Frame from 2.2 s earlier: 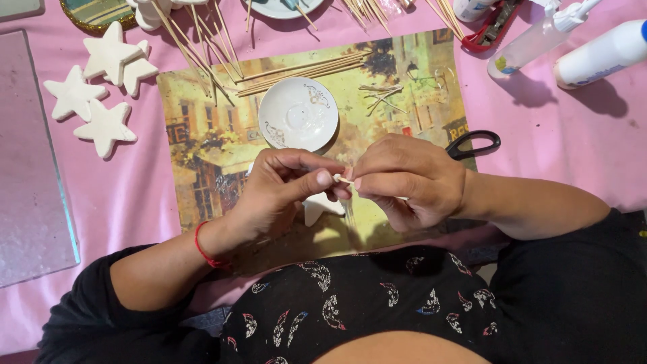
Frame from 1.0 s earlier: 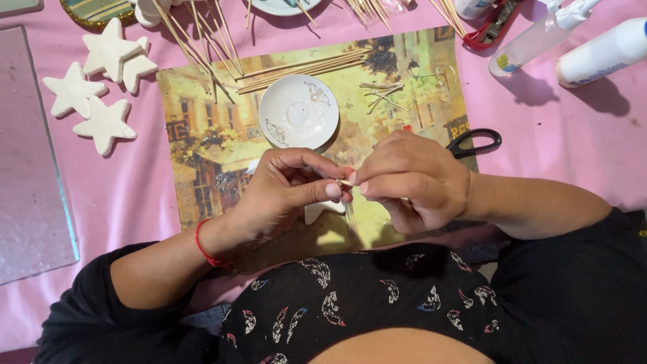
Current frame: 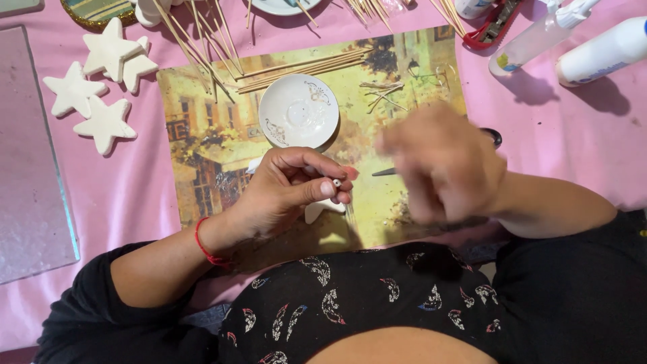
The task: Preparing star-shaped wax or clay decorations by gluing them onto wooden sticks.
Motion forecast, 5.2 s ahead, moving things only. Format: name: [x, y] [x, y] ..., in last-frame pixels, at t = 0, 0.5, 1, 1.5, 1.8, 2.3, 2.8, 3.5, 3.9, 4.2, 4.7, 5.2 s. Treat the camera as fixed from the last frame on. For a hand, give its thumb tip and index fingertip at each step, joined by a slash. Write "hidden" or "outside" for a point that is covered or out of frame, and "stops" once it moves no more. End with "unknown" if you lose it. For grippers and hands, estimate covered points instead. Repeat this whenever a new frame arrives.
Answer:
small white clay bead: [337, 183] [336, 186] [335, 182] [335, 171] [333, 169] [341, 177] [342, 176] [339, 175] [338, 185] stops
short white string wick: hidden hidden hidden [371, 107] [367, 164] [354, 168] [353, 172] [349, 178] [349, 184] [352, 180] [351, 182] [347, 183]
left hand: [330, 189]/[339, 177] [331, 195]/[335, 180] [331, 192]/[334, 173] [329, 181]/[331, 165] [330, 180]/[329, 163] [335, 184]/[334, 164] [339, 184]/[340, 171] [335, 183]/[333, 162] [335, 195]/[336, 168] stops
right hand: [403, 152]/[399, 164] [376, 159]/[385, 156] [402, 108]/[412, 103] [382, 112]/[384, 98] [376, 165]/[376, 152] [377, 165]/[369, 164] [370, 175]/[370, 177] [363, 178]/[358, 175] [363, 191]/[362, 183] [360, 174]/[366, 177] [365, 182]/[373, 163] [356, 181]/[362, 176]

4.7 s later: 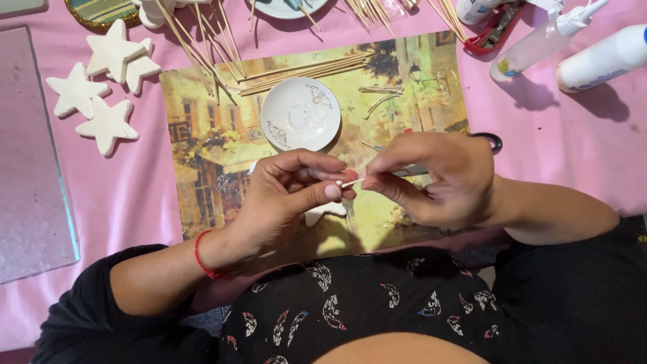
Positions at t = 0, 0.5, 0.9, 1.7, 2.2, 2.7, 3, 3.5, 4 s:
left hand: [334, 191]/[338, 168] [331, 189]/[340, 169] [335, 196]/[341, 172] [336, 198]/[340, 173] [340, 202]/[340, 185] stops
right hand: [367, 183]/[375, 164] [358, 182]/[365, 177] [359, 184]/[366, 179] [356, 188]/[362, 184] [357, 183]/[358, 178] [356, 186]/[358, 180] [355, 185]/[358, 179] [354, 193]/[355, 178] [359, 181]/[357, 180]

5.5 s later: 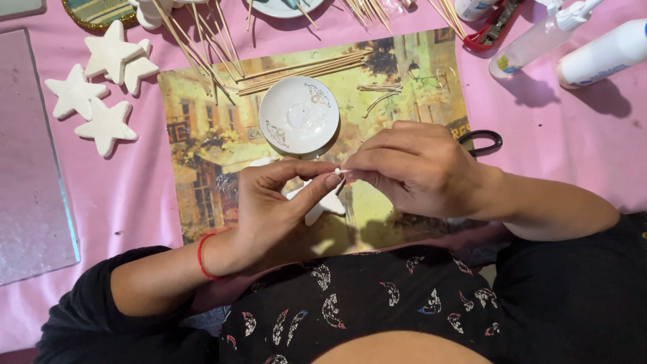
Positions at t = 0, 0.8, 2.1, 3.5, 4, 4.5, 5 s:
white clay star: [320, 200] [320, 200] [320, 200] [326, 202] [341, 198] [324, 184] [328, 188]
small white clay bead: [338, 172] [336, 166] [309, 117] [326, 116] [359, 149] [369, 165] [380, 182]
short white string wick: [345, 171] hidden [305, 119] [319, 119] [348, 153] [359, 192] [367, 181]
left hand: [334, 183]/[333, 171] [333, 180]/[336, 173] [291, 155]/[275, 168] [346, 202]/[304, 176] [345, 198]/[334, 172] [329, 196]/[327, 183] [341, 206]/[344, 176]
right hand: [353, 172]/[351, 168] [355, 169]/[342, 172] [316, 103]/[321, 109] [336, 115]/[335, 112] [368, 143]/[370, 142] [386, 215]/[379, 182] [388, 177]/[391, 173]

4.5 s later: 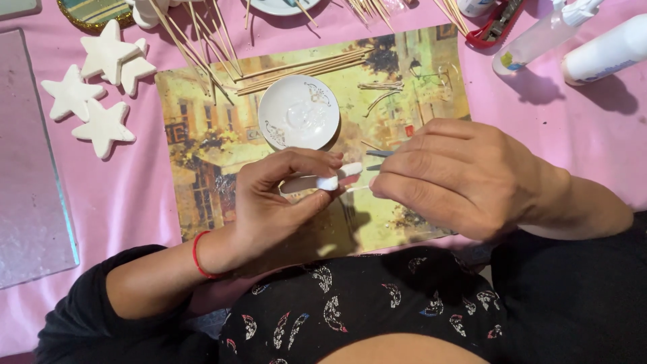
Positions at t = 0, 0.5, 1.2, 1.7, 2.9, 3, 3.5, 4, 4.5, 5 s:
white clay star: [323, 179] [328, 183] [329, 149] [322, 164] [333, 180] [326, 187] [336, 215] [327, 209] stops
small white clay bead: [369, 161] [381, 178] [398, 172] [390, 171] [372, 187] hidden hidden hidden hidden hidden
short white string wick: [359, 188] [368, 177] [383, 171] [375, 172] [360, 188] [366, 189] [364, 185] [364, 197] [363, 200] hidden
left hand: [329, 193]/[327, 180] [342, 203]/[344, 173] [312, 153]/[324, 133] [310, 166]/[339, 132] [333, 195]/[341, 170] [334, 204]/[346, 179] [342, 221]/[348, 202] [344, 221]/[348, 206] stops
right hand: [386, 211]/[379, 177] [389, 172]/[392, 168] [403, 164]/[413, 160] [397, 163]/[400, 159] [385, 180]/[387, 177] [388, 173]/[384, 177] [389, 197]/[381, 183] [391, 211]/[382, 196] [385, 214]/[376, 199] [376, 208]/[365, 191]

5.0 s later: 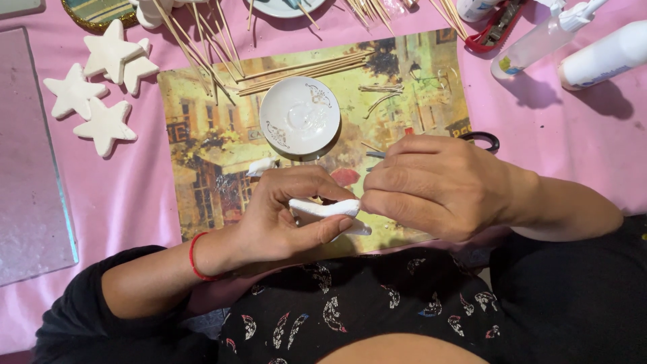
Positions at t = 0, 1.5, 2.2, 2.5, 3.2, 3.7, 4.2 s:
white clay star: [329, 211] [329, 211] [329, 212] [329, 212] [329, 211] [330, 216] [320, 176]
small white clay bead: hidden hidden [356, 192] [356, 189] [357, 191] [340, 174] [324, 156]
left hand: [346, 224]/[351, 211] [345, 219]/[351, 205] [346, 215]/[349, 204] [344, 214]/[348, 201] [343, 214]/[349, 200] [344, 217]/[351, 201] [325, 182]/[322, 166]
right hand: [377, 211]/[366, 194] [382, 205]/[359, 199] [374, 185]/[364, 181] [368, 183]/[360, 176] [374, 185]/[359, 172] [378, 200]/[357, 200] [357, 215]/[336, 177]

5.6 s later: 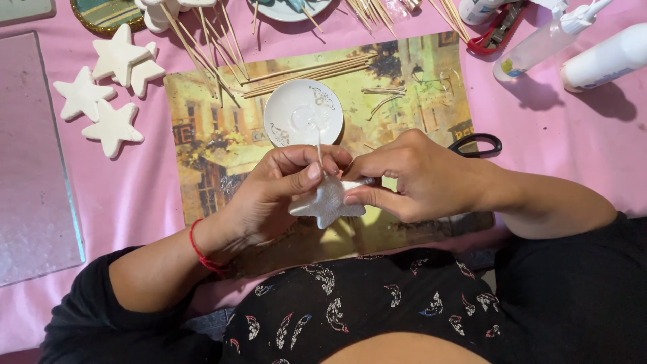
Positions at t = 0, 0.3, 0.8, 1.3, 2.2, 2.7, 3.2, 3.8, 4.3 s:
white clay star: [330, 198] [332, 187] [330, 181] [328, 196] [333, 182] [332, 200] [338, 189] [331, 189] [333, 206]
small white clay bead: [325, 174] [329, 158] [327, 162] [326, 172] [329, 163] [328, 172] [330, 162] [329, 159] [326, 169]
short white string wick: [319, 152] [326, 136] [320, 140] [322, 147] [328, 139] [319, 148] [324, 138] [322, 135] [316, 147]
left hand: [320, 172]/[330, 177] [311, 173]/[342, 149] [318, 169]/[329, 157] [318, 171]/[333, 162] [340, 189]/[336, 158] [325, 185]/[334, 172] [332, 180]/[330, 158] [318, 166]/[316, 132] [321, 172]/[333, 174]
right hand: [354, 200]/[356, 195] [357, 189]/[358, 188] [352, 187]/[351, 185] [356, 193]/[367, 196] [360, 185]/[352, 181] [361, 198]/[362, 195] [358, 193]/[354, 190] [358, 192]/[352, 187] [360, 200]/[355, 195]

